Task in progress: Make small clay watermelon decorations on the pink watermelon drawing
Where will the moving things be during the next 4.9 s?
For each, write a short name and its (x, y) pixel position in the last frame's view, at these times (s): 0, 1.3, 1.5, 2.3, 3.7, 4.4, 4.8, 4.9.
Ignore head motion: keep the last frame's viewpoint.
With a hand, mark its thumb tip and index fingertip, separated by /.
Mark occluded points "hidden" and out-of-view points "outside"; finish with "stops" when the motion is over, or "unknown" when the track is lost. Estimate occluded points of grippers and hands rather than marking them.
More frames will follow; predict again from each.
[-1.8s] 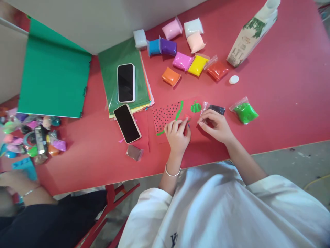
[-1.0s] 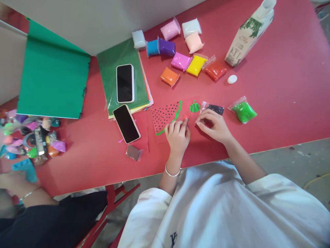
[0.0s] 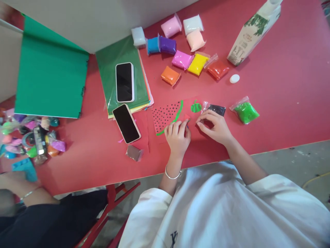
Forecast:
left hand: (186, 128)/(188, 121) (190, 151)/(195, 148) (191, 153)/(195, 145) (188, 151)/(191, 142) (185, 131)/(183, 119) stops
right hand: (199, 124)/(197, 124) (203, 124)/(196, 118) (203, 124)/(196, 120) (205, 122)/(197, 119) (202, 123)/(195, 119) (199, 125)/(192, 122) (206, 123)/(202, 118) (207, 119)/(211, 107)

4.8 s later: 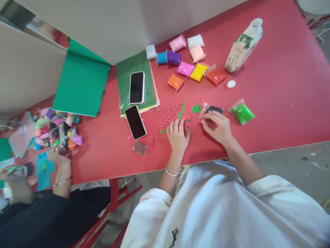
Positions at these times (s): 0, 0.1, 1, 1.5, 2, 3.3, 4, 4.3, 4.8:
bag of black clay: (214, 110) (214, 114) (209, 120) (204, 121) (203, 121) (208, 117) (206, 116) stops
left hand: (186, 129)/(185, 119) (186, 130)/(185, 120) (196, 124)/(198, 121) (196, 125)/(196, 124) (194, 125)/(195, 124) (184, 129)/(186, 128) (183, 124)/(185, 124) (185, 125)/(185, 126) (187, 119)/(187, 118)
right hand: (204, 121)/(200, 116) (206, 118)/(209, 107) (204, 124)/(203, 114) (201, 126)/(200, 116) (200, 126)/(199, 116) (203, 122)/(206, 111) (201, 121)/(203, 111) stops

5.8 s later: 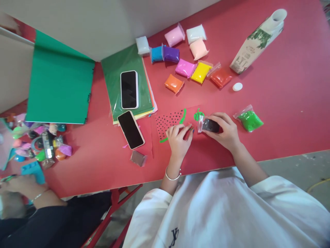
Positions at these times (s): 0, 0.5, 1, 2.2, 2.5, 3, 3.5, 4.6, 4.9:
bag of black clay: (210, 125) (210, 117) stops
left hand: (191, 131)/(191, 125) (194, 138)/(196, 128) (195, 138)/(196, 131) (191, 141)/(191, 141) (188, 141)/(189, 140) (190, 142)/(190, 140) (190, 142)/(191, 139) (184, 137)/(186, 136) (184, 139)/(187, 137)
right hand: (205, 130)/(206, 118) (201, 133)/(200, 129) (201, 134)/(200, 132) (197, 141)/(197, 141) (197, 140)/(196, 139) (195, 143)/(193, 140) (195, 141)/(194, 139) (205, 130)/(204, 132) (206, 129)/(205, 132)

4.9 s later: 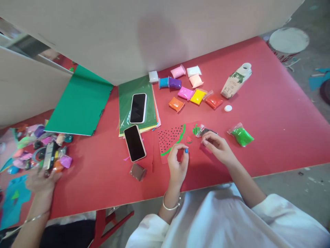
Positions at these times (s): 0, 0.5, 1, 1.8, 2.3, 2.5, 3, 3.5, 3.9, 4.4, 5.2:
left hand: (185, 150)/(187, 149) (190, 147)/(188, 145) (200, 149)/(201, 143) (186, 148)/(187, 142) (185, 152)/(187, 148) (184, 150)/(186, 146) (185, 150)/(188, 147) stops
right hand: (204, 141)/(203, 144) (208, 141)/(206, 143) (209, 140)/(205, 140) (204, 140)/(200, 141) (194, 141)/(191, 141) (192, 140)/(189, 140) (193, 142)/(191, 141) (193, 144)/(193, 143) (192, 143)/(189, 140) (192, 149)/(190, 139) (195, 148)/(191, 140)

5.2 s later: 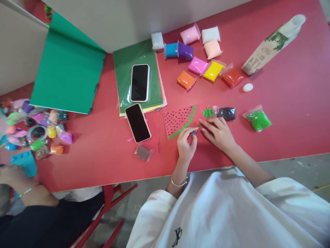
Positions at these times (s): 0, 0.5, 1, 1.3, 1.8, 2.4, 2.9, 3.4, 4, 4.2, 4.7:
left hand: (194, 134)/(199, 130) (194, 134)/(199, 130) (197, 135)/(199, 129) (202, 137)/(203, 128) (203, 136)/(206, 129) (193, 136)/(197, 129) (194, 138)/(199, 133) stops
right hand: (204, 131)/(200, 122) (205, 130)/(201, 123) (208, 131)/(204, 127) (208, 130)/(205, 128) (212, 130)/(211, 129) (208, 126)/(207, 126) (202, 123)/(201, 122) (201, 124)/(201, 121) (206, 127)/(201, 121) (207, 129)/(202, 119) (208, 128)/(202, 122)

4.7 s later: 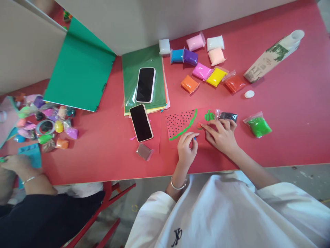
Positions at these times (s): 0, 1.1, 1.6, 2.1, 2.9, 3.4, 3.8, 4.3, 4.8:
bag of black clay: (228, 116) (225, 126) (223, 134) (224, 138) (234, 130) (233, 129) stops
left hand: (194, 139)/(199, 135) (208, 131)/(212, 126) (209, 136)/(211, 134) (211, 141)/(212, 140) (197, 149)/(203, 143) (202, 160)/(200, 147) (203, 159)/(201, 146) (199, 158)/(202, 148) (196, 155)/(200, 145)
right hand: (208, 132)/(203, 125) (220, 131)/(223, 119) (219, 138)/(220, 128) (220, 142)/(222, 132) (228, 134)/(233, 123) (227, 133)/(232, 124) (227, 133)/(231, 124) stops

